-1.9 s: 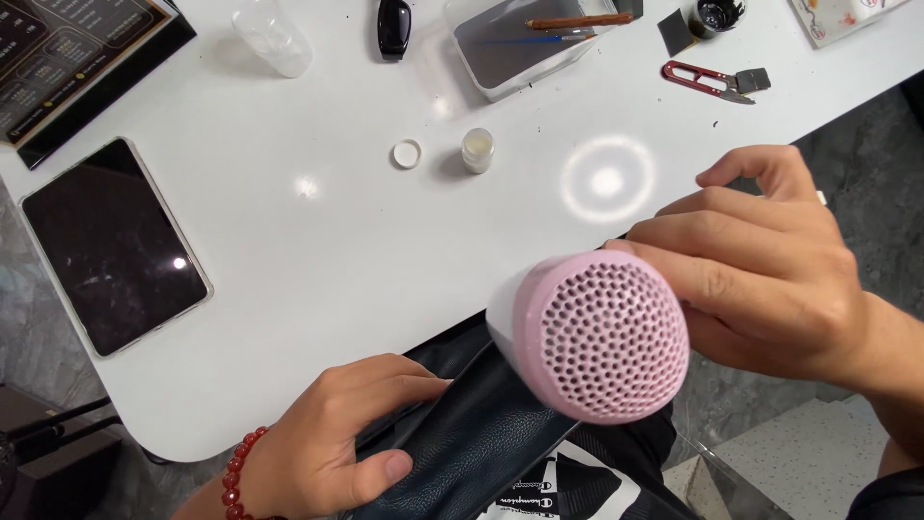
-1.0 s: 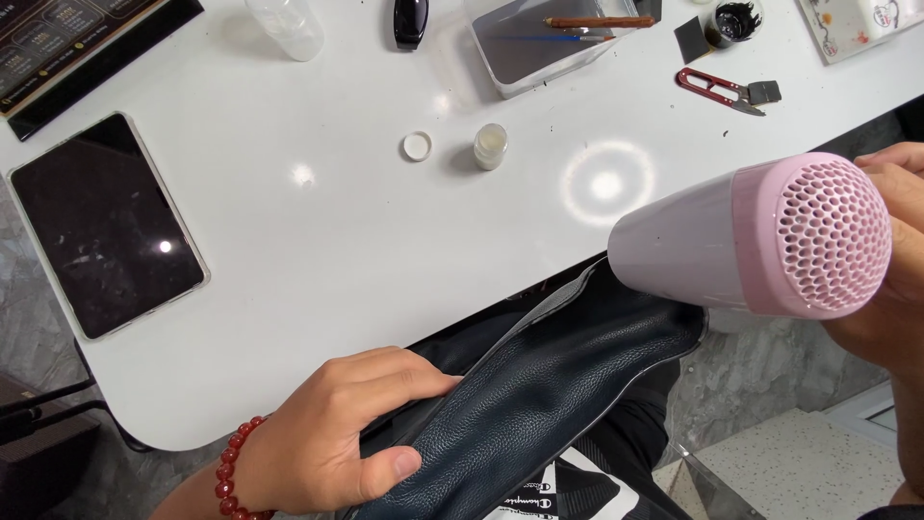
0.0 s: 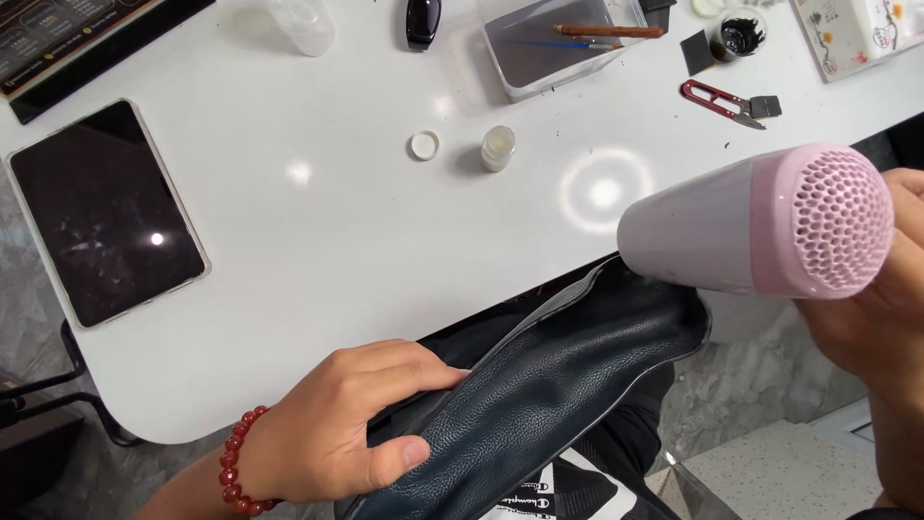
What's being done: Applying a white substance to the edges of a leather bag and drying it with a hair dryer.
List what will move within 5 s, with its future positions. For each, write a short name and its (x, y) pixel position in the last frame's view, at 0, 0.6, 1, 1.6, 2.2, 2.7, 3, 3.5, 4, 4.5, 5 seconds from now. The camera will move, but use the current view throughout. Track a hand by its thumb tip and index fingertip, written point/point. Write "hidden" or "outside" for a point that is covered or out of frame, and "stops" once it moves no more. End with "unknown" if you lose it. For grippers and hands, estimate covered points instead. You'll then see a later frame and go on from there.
pink and white hair dryer: (755, 225) (756, 220) (703, 275) (647, 299) (575, 378) (497, 386) (615, 304) (833, 255) (818, 265) (790, 283) (732, 356)
dark leather bag: (534, 390) (533, 394) (524, 398) (511, 411) (435, 442) (398, 483) (476, 417) (560, 399) (564, 401) (566, 399) (538, 413)
left hand: (418, 448)/(457, 380) (413, 450)/(454, 381) (414, 446)/(453, 378) (414, 443)/(451, 380) (412, 421)/(448, 374) (414, 416)/(448, 369) (412, 419)/(448, 374) (436, 471)/(466, 415) (442, 471)/(469, 418) (441, 482)/(475, 422) (437, 485)/(471, 413)
right hand: (740, 283)/(772, 245) (742, 270)/(770, 237) (714, 293)/(743, 246) (667, 306)/(679, 248) (648, 371)/(580, 282) (624, 366)/(539, 303) (693, 313)/(652, 235) (799, 301)/(812, 296) (781, 321)/(798, 313) (750, 318)/(777, 296) (723, 370)/(743, 341)

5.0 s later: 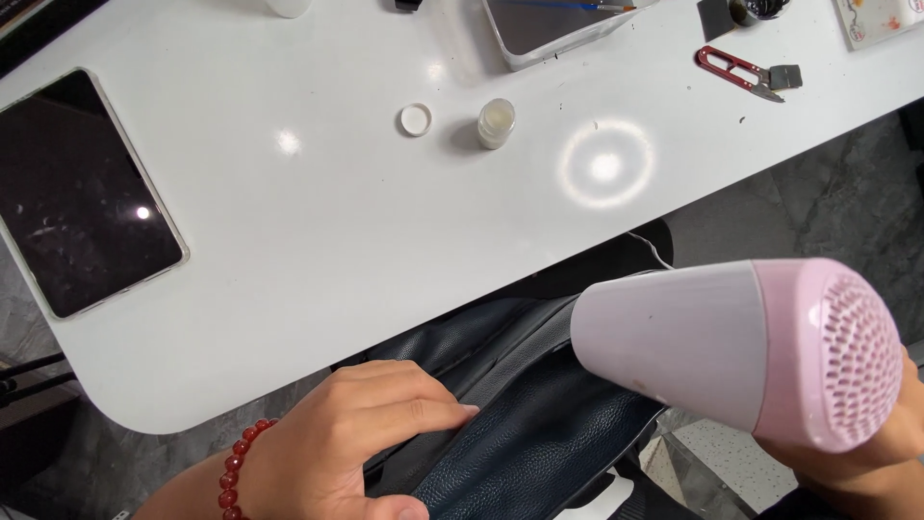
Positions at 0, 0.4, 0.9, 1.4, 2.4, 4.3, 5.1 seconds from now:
pink and white hair dryer: (739, 347) (718, 376) (835, 268) (827, 346) (771, 388) hidden (702, 407)
dark leather bag: (534, 419) (525, 430) (578, 393) (591, 385) (575, 389) (584, 397) (537, 444)
left hand: (421, 509)/(461, 414) outside/(470, 412) outside/(509, 448) (480, 499)/(529, 439) (458, 501)/(515, 423) (456, 499)/(494, 385) (443, 510)/(486, 379)
right hand: (729, 361)/(752, 331) (748, 378)/(752, 347) (814, 304)/(824, 296) (777, 336)/(794, 327) (849, 381)/(873, 325) unknown

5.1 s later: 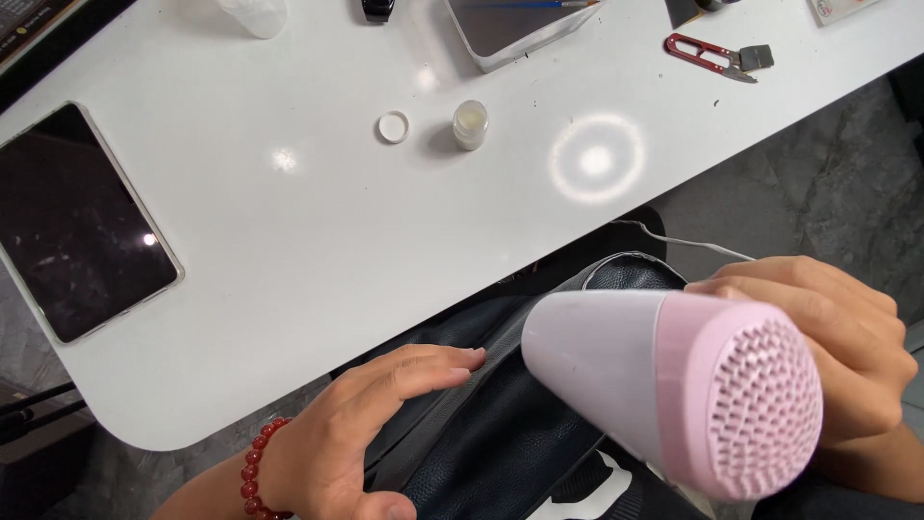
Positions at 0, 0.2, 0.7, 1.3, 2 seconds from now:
pink and white hair dryer: (671, 383) (687, 367) (779, 217) (755, 195) (697, 292)
dark leather bag: (505, 426) (504, 422) (531, 399) (535, 397) (506, 417)
right hand: (683, 334)/(710, 299) (696, 389)/(722, 291) (737, 277)/(774, 230) (755, 277)/(792, 204) (719, 306)/(756, 257)

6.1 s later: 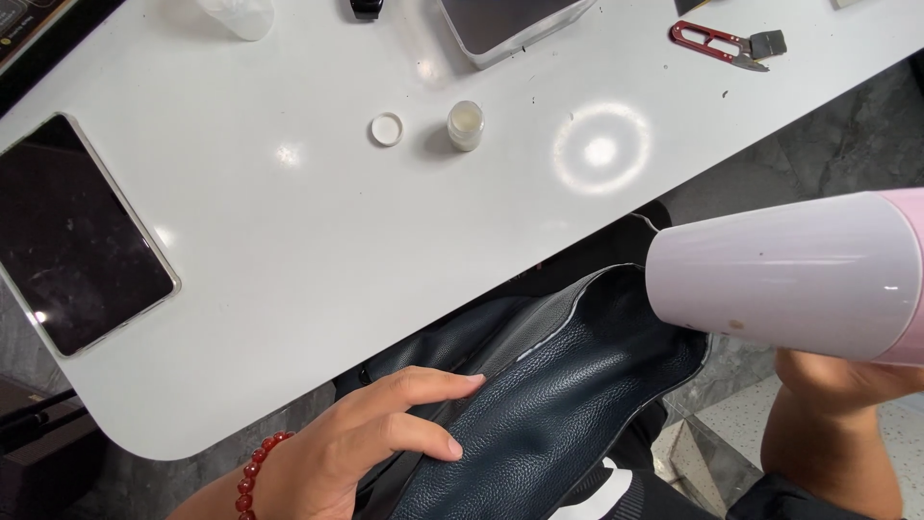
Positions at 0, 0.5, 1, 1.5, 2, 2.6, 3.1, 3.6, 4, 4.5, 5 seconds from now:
pink and white hair dryer: hidden hidden hidden (783, 261) (883, 176) (686, 93) (618, 54) (614, 68) stops
dark leather bag: (541, 397) (544, 401) (540, 396) (535, 398) (569, 399) (577, 387) (570, 385) (544, 390) (506, 438) (503, 460) (500, 477)
left hand: outside/(446, 443) outside/(452, 443) (390, 517)/(442, 433) (385, 512)/(438, 424) (445, 505)/(452, 474) (459, 469)/(485, 436) (456, 474)/(486, 441) (437, 513)/(440, 489) outside outside outside

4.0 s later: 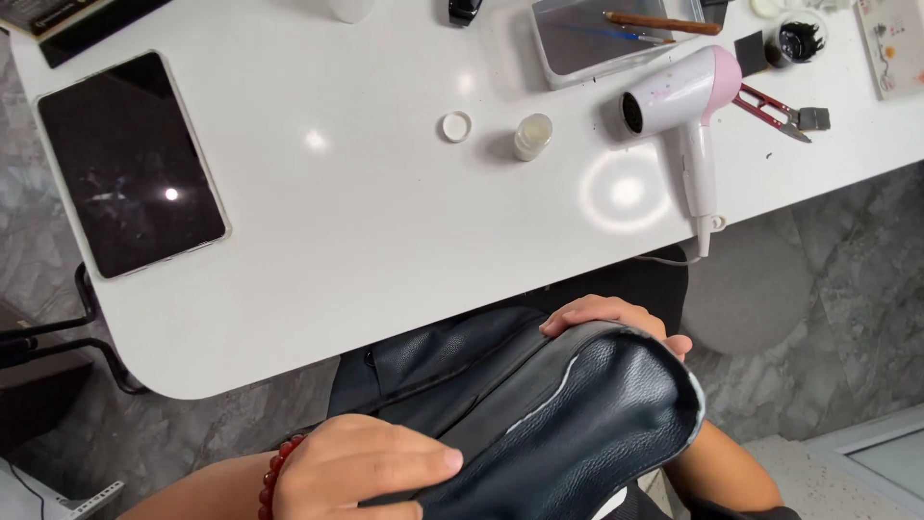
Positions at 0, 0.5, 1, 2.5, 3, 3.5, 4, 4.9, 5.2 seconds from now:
dark leather bag: (541, 412) (534, 432) (532, 445) (486, 407) (497, 411) (506, 416) (500, 414) stops
left hand: (420, 514)/(417, 488) outside outside (467, 300)/(543, 316) (481, 326)/(550, 306) (487, 336)/(552, 315) (479, 319)/(549, 313) (478, 337)/(541, 322) (478, 319)/(530, 312)
right hand: (696, 344)/(569, 320) (682, 320)/(568, 333) (648, 312)/(551, 343) (586, 285)/(541, 318) (588, 290)/(548, 319) stops

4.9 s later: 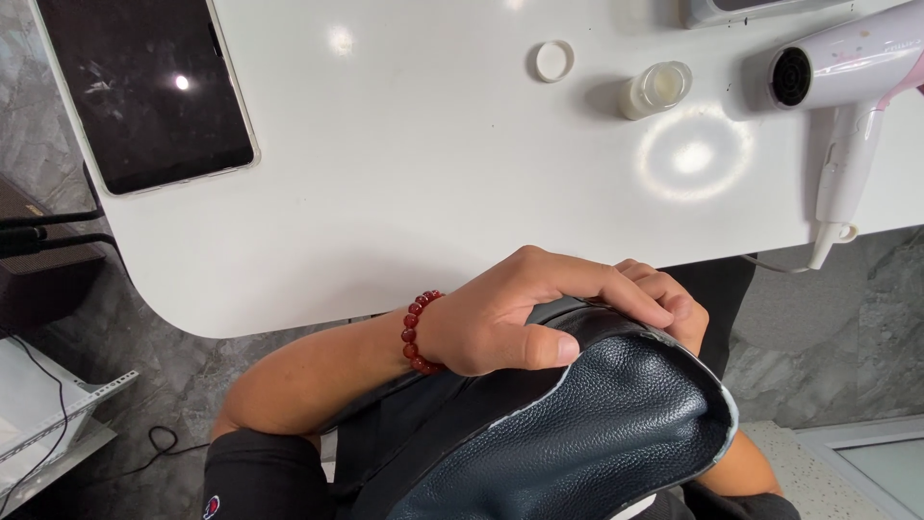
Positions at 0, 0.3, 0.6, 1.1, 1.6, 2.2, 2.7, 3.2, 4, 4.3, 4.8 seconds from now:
dark leather bag: (556, 422) (554, 418) (548, 415) (560, 421) (561, 423) (596, 393) (647, 382) (645, 385) (620, 385) (613, 391) (597, 407)
left hand: (573, 352)/(644, 338) (569, 325)/(631, 322) (543, 195)/(545, 233) (598, 287)/(657, 316) (596, 301)/(650, 336) (620, 281)/(667, 317) (661, 283)/(698, 318) (661, 287)/(700, 320) (643, 284)/(684, 315) (630, 285)/(678, 318) (629, 305)/(676, 333)
right hand: (682, 294)/(621, 312) (680, 289)/(617, 308) (675, 290)/(608, 297) (714, 277)/(672, 270) (745, 188)/(752, 189) outside outside (837, 10)/outside outside outside outside

